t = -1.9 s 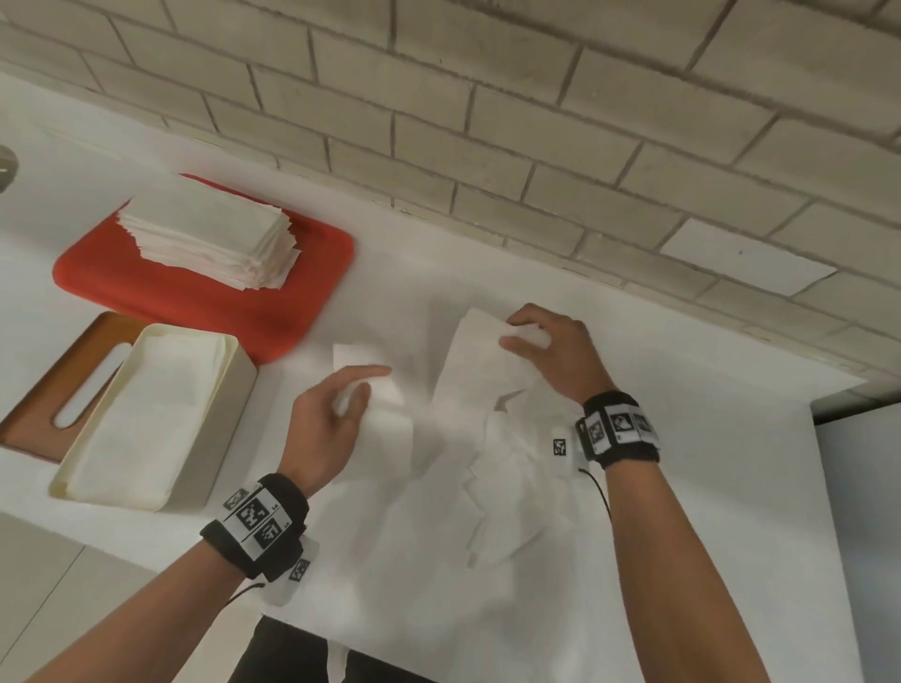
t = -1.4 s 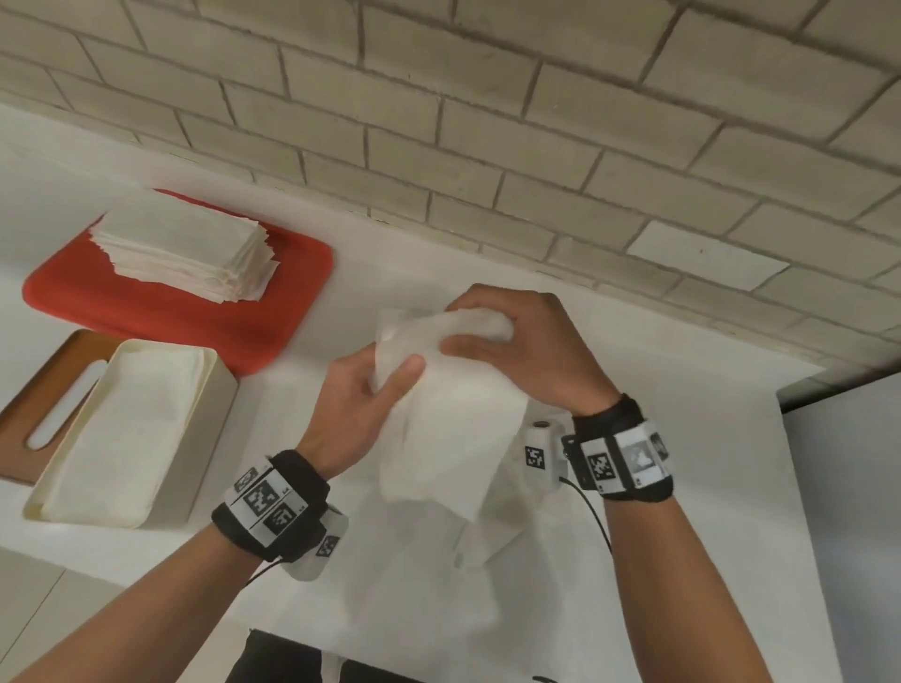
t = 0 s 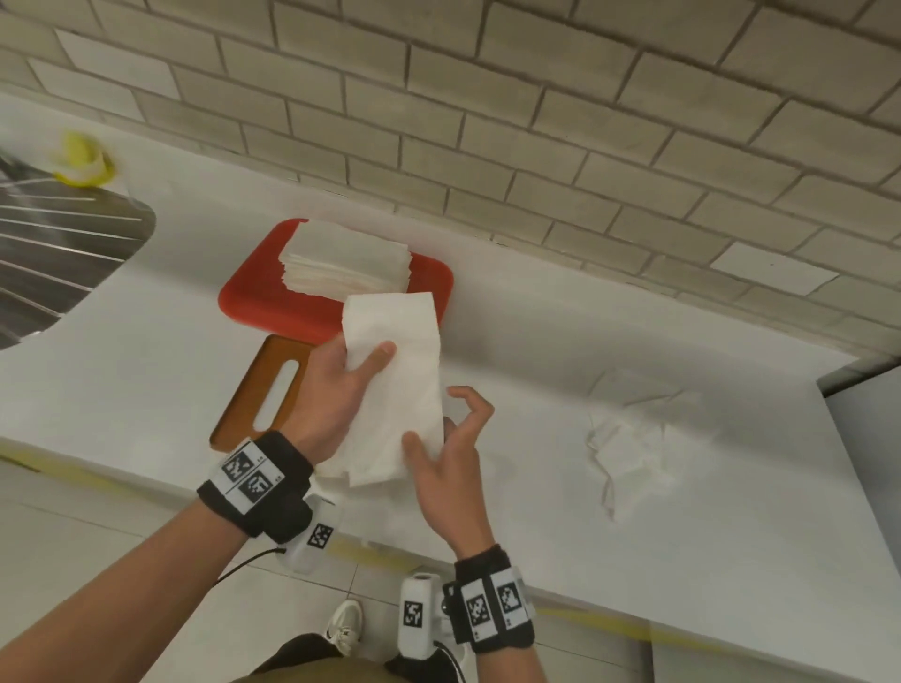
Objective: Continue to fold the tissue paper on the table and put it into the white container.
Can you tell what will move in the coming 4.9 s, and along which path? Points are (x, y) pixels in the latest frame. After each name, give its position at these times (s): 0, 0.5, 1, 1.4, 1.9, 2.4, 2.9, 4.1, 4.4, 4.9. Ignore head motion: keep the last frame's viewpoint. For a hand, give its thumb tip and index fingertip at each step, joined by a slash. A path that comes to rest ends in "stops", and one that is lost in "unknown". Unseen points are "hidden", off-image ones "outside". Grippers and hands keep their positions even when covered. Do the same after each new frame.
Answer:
folded white tissue paper: (393, 383) (366, 407) (359, 416) stops
bunch of white tissue sheets: (641, 439) (641, 439) (641, 439) (631, 447) (668, 454) (696, 423) (690, 398) (681, 350) (654, 363) (584, 443)
left hand: (386, 344)/(388, 331) (357, 366)/(369, 354) (381, 459)/(380, 409) (605, 437)/(587, 425) (632, 432)/(624, 423) (688, 378)/(684, 368) (668, 378)/(667, 355) (684, 328)/(654, 302) (630, 341)/(630, 337) (569, 413)/(556, 430)
right hand: (416, 432)/(452, 396) (377, 454)/(372, 433) (578, 437)/(580, 430) (672, 470)/(664, 426) (722, 463)/(721, 457) (705, 389)/(698, 387) (696, 373)/(700, 371) (686, 322)/(684, 321) (692, 339)/(685, 340) (602, 457)/(598, 448)

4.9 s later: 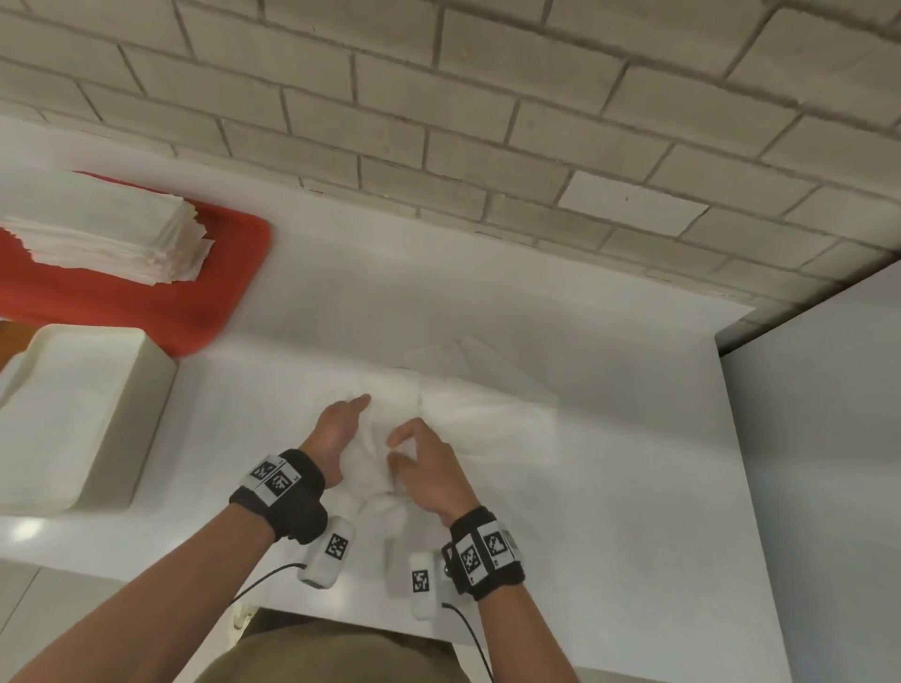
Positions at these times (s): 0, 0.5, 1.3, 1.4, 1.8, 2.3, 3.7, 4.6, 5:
bunch of white tissue sheets: (380, 434) (390, 437) (378, 435) (360, 451) (363, 453) (351, 451) (339, 430) (331, 437) (314, 419)
left hand: (374, 397)/(374, 415) (375, 457)/(362, 406) (335, 426)/(363, 429) (326, 415)/(370, 423) (351, 440)/(342, 424) (329, 442)/(330, 425) (299, 413)/(335, 432) (316, 426)/(277, 395) (264, 388)/(329, 422)
right hand: (398, 450)/(395, 440) (462, 425)/(478, 378) (417, 402)/(424, 398) (391, 422)/(396, 417) (435, 374)/(465, 356) (498, 310)/(493, 301) (372, 371)/(374, 362) (441, 327)/(457, 336) (336, 476)/(328, 467)

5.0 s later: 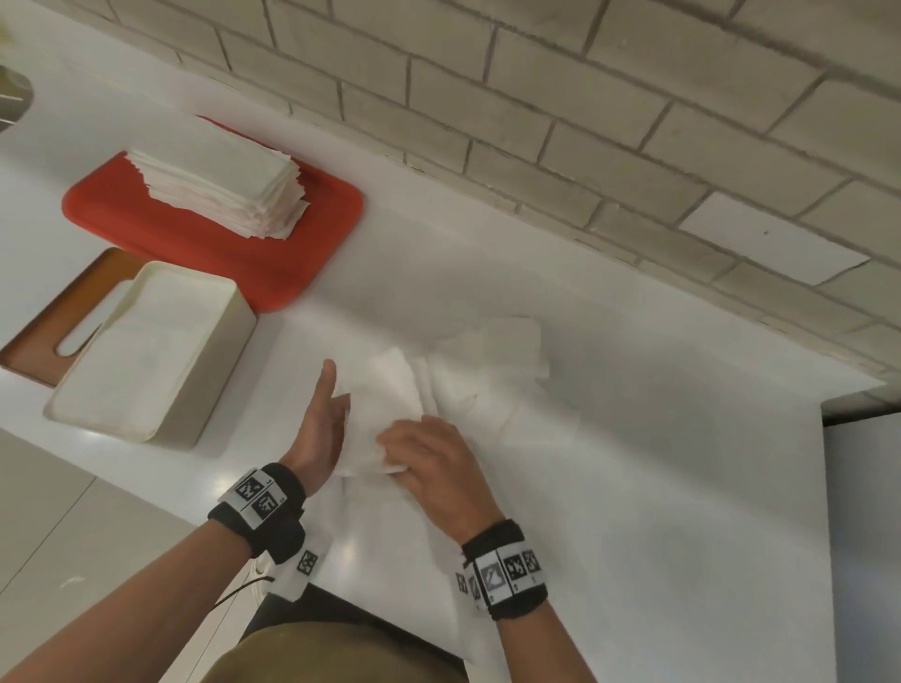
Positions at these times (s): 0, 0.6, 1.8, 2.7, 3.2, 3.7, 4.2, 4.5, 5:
bunch of white tissue sheets: (383, 408) (397, 430) (379, 433) (378, 430) (409, 413) (382, 433) (385, 436) (385, 436) (385, 410)
left hand: (337, 364)/(391, 409) (393, 412)/(370, 375) (355, 227)/(353, 206) (363, 389)/(363, 376) (391, 422)/(397, 380) (376, 420)/(353, 390) (388, 382)/(381, 375) (387, 391)/(379, 400) (388, 362)/(371, 312)
right hand: (390, 468)/(383, 456) (513, 339)/(525, 343) (420, 398)/(423, 385) (451, 356)/(453, 352) (468, 365)/(475, 333) (514, 392)/(511, 362) (548, 411)/(564, 386) (524, 408)/(541, 406) (401, 468)/(390, 457)

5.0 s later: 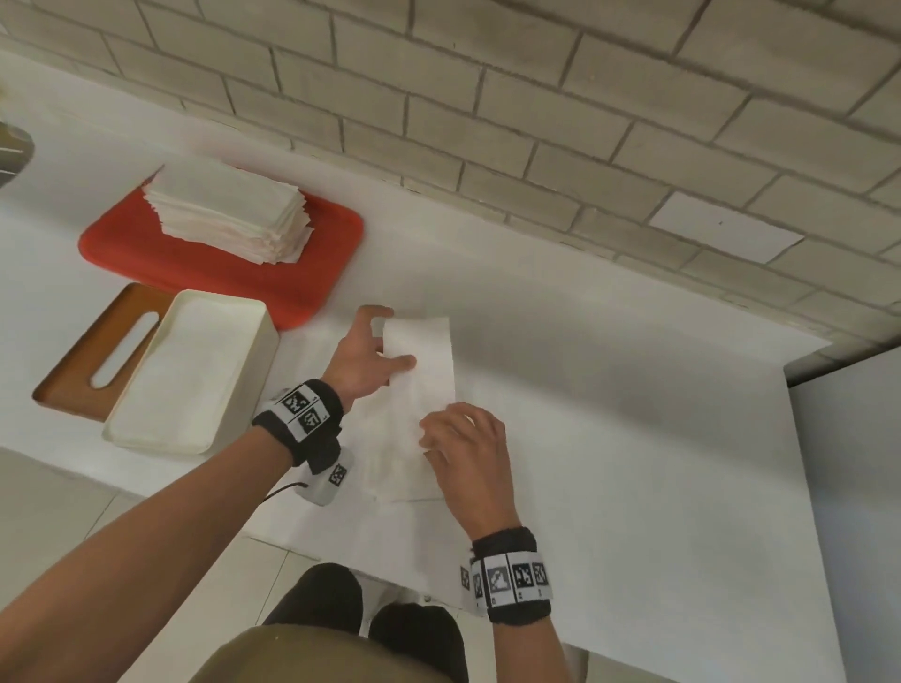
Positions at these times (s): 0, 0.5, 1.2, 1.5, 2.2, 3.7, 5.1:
bunch of white tissue sheets: (414, 406) (409, 426) (438, 503) (428, 517) (438, 521) (437, 501) (175, 358)
left hand: (414, 361)/(394, 319) (395, 407)/(404, 357) (396, 502)/(390, 476) (393, 518)/(375, 476) (388, 531)/(383, 475) (431, 534)/(432, 495) (150, 384)/(128, 343)
right hand: (436, 455)/(428, 445) (395, 441)/(453, 443) (470, 536)/(508, 530) (460, 547)/(509, 550) (466, 556)/(523, 540) (439, 539)/(457, 518) (195, 407)/(209, 351)

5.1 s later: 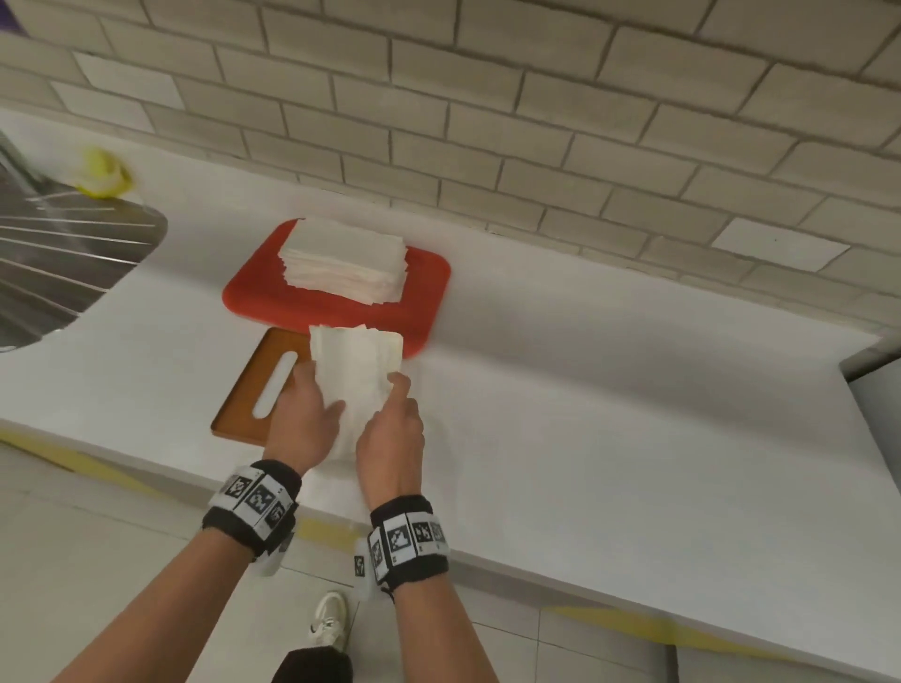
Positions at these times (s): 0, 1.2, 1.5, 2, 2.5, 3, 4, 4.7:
bunch of white tissue sheets: (355, 380) (365, 394) (354, 402) (348, 398) (348, 398) (348, 398) hidden hidden
thin stack of white tissues: hidden hidden hidden (359, 253) (350, 267) (361, 174) (360, 397) (366, 398)
left hand: (339, 403)/(315, 371) (362, 414)/(394, 363) (359, 407)/(387, 364) (319, 245)/(322, 239) (323, 238)/(329, 240) (308, 163)/(268, 111) (324, 399)/(316, 366) (369, 412)/(388, 361)
right hand: (385, 418)/(391, 370) (321, 458)/(325, 444) (328, 489)/(316, 473) (373, 257)/(375, 253) (331, 260)/(347, 240) (363, 176)/(373, 169) (364, 410)/(374, 370) (291, 469)/(309, 456)

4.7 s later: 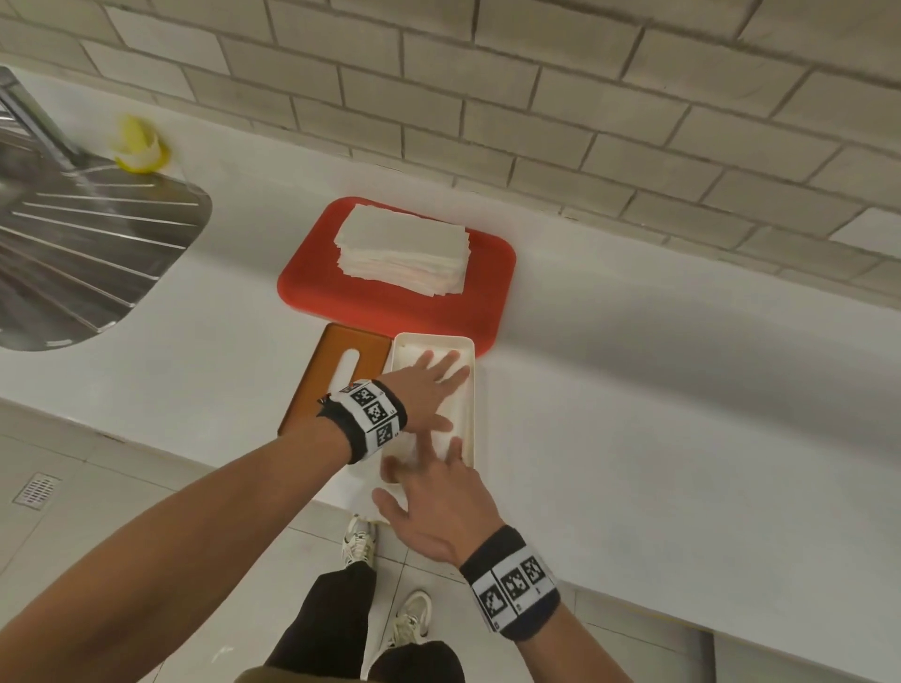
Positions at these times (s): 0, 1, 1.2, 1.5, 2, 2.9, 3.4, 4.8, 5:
thin stack of white tissues: (434, 401) (440, 432) (440, 432) (440, 432) (440, 432) hidden hidden hidden hidden
thick stack of white tissues: (403, 241) (403, 241) (395, 237) (392, 234) (390, 242) (419, 297) (430, 365) (431, 408) (426, 405)
left hand: (446, 425)/(463, 368) (379, 250)/(374, 226) (368, 235)/(369, 236) (346, 226)/(354, 236) (361, 248)/(356, 251) (403, 284)/(391, 236) (407, 348)/(399, 324) (421, 426)/(461, 368) (420, 414)/(462, 367)
right hand: (379, 496)/(390, 475) (418, 254)/(432, 223) (408, 276)/(415, 211) (387, 250)/(419, 216) (391, 232)/(414, 218) (431, 305)/(462, 255) (444, 381)/(494, 348) (373, 475)/(396, 491) (417, 437)/(423, 440)

